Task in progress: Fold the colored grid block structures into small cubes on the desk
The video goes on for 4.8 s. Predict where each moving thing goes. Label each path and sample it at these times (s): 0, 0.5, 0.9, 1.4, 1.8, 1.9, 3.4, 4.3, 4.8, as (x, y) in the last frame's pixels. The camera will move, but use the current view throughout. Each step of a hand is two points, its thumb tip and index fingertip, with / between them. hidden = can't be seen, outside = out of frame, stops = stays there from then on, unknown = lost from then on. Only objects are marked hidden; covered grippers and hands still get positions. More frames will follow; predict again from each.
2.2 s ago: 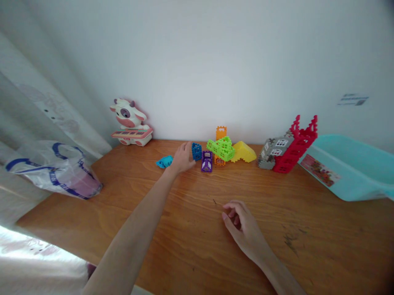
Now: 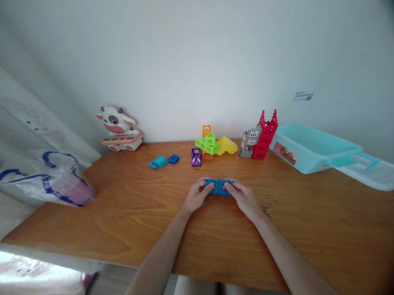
blue grid block structure: (219, 188) (205, 183) (205, 184) (210, 190) (215, 190) (216, 192) (217, 189) (216, 190) (213, 189)
left hand: (214, 185)/(218, 187) (203, 177)/(206, 180) (212, 186)/(208, 184) (218, 196)/(213, 186) (216, 197)/(213, 183) (217, 200)/(217, 185) (215, 196)/(216, 184) (218, 202)/(221, 187) (218, 200)/(219, 186)
right hand: (225, 184)/(221, 183) (238, 177)/(233, 177) (227, 185)/(228, 188) (228, 185)/(231, 185) (224, 195)/(226, 180) (221, 202)/(220, 183) (218, 199)/(220, 186) (224, 189)/(216, 183) (222, 190)/(219, 178)

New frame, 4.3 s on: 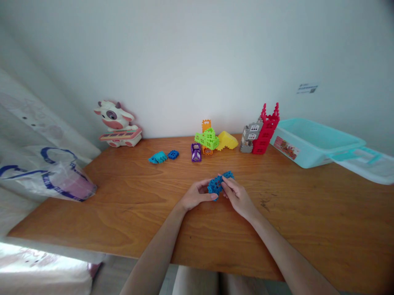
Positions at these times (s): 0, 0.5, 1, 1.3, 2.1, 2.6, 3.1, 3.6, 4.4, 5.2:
blue grid block structure: (216, 185) (213, 184) (216, 177) (217, 184) (217, 180) (216, 176) (206, 172) (210, 171) (209, 170) (211, 179)
left hand: (217, 197)/(220, 182) (217, 194)/(219, 181) (211, 181)/(209, 169) (214, 189)/(215, 175) (213, 188)/(212, 174) (218, 185)/(214, 169) (211, 175)/(207, 164) (214, 174)/(210, 165) (207, 168)/(206, 160) (214, 177)/(215, 172)
right hand: (224, 183)/(216, 178) (222, 185)/(219, 173) (223, 182)/(225, 169) (221, 188)/(218, 176) (227, 182)/(226, 172) (220, 185)/(221, 171) (233, 173)/(233, 167) (217, 172)/(222, 168) (210, 177)/(215, 166) (210, 192)/(213, 164)

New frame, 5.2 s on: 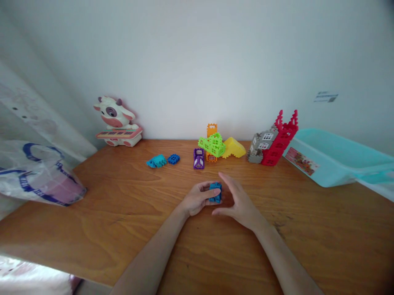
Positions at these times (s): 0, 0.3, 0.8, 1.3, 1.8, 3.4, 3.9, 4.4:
blue grid block structure: (215, 193) (217, 196) (213, 190) (213, 184) (214, 188) (183, 162) stops
purple block structure with white windows: (199, 159) (199, 159) (199, 159) (199, 159) (199, 159) (199, 159) (199, 157) (200, 167)
left hand: (219, 191)/(220, 184) (221, 197)/(224, 190) (220, 190)/(222, 183) (218, 187)/(215, 174) (219, 193)/(218, 178) (186, 165)/(182, 157) (200, 171)/(203, 164) (199, 180)/(200, 177)
right hand: (213, 209)/(218, 175) (214, 205)/(213, 186) (213, 203)/(219, 177) (215, 196)/(218, 185) (217, 199)/(219, 187) (225, 208)/(221, 197) outside unknown

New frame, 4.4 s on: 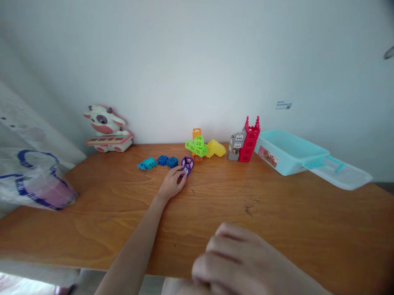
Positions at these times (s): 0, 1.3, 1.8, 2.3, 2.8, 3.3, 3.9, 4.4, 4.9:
purple block structure with white windows: (187, 166) (205, 190) (204, 191) (203, 191) (203, 192) (206, 193) (204, 188) (197, 185) (202, 184)
left hand: (185, 176)/(186, 174) (204, 186)/(206, 176) (200, 183)/(203, 177) (199, 182)/(203, 175) (203, 185)/(206, 178) (204, 181)/(207, 180) (197, 174)/(198, 178) (191, 176)/(190, 171) (205, 202)/(206, 183)
right hand: outside (209, 181)/(209, 176) (209, 182)/(206, 177) (211, 182)/(207, 176) (208, 182)/(204, 177) (213, 182)/(209, 175) (212, 176)/(211, 176) (213, 192)/(206, 178) (210, 199)/(203, 185)

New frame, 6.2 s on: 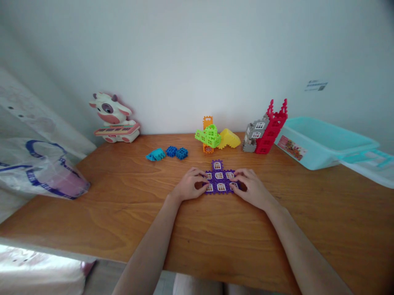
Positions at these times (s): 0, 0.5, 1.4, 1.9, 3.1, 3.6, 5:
purple block structure with white windows: (220, 179) (221, 181) (225, 188) (224, 186) (223, 177) (224, 178) (249, 172)
left hand: (207, 185)/(210, 183) (213, 182)/(214, 173) (216, 177)/(214, 172) (214, 172)/(215, 173) (213, 172)/(213, 172) (215, 171)/(212, 172) (201, 163)/(201, 167)
right hand: (233, 185)/(231, 182) (227, 182)/(227, 171) (230, 170)/(231, 170) (225, 177)/(224, 171) (234, 169)/(227, 173) (230, 171)/(230, 169) (248, 163)/(250, 165)

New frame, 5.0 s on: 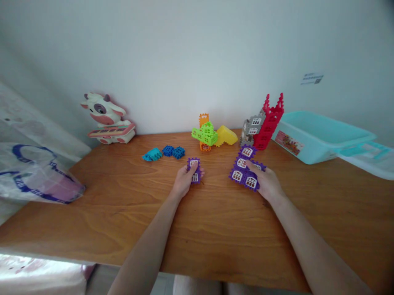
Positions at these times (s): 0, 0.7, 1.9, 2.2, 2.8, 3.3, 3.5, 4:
purple block structure with white windows: (246, 169) (219, 178) (220, 170) (219, 173) (226, 177) (226, 178) (225, 179) (220, 183)
left hand: (198, 162)/(198, 166) (216, 171)/(218, 173) (218, 170)/(222, 171) (219, 171)/(222, 171) (228, 180)/(228, 178) (225, 177)/(227, 182) (225, 178)/(226, 182) (222, 178)/(223, 183)
right hand: (246, 160)/(247, 161) (226, 168)/(223, 175) (224, 171)/(223, 174) (223, 170)/(220, 172) (227, 167)/(228, 165) (225, 169)/(224, 170) (232, 164)/(227, 171) (252, 157)/(249, 160)

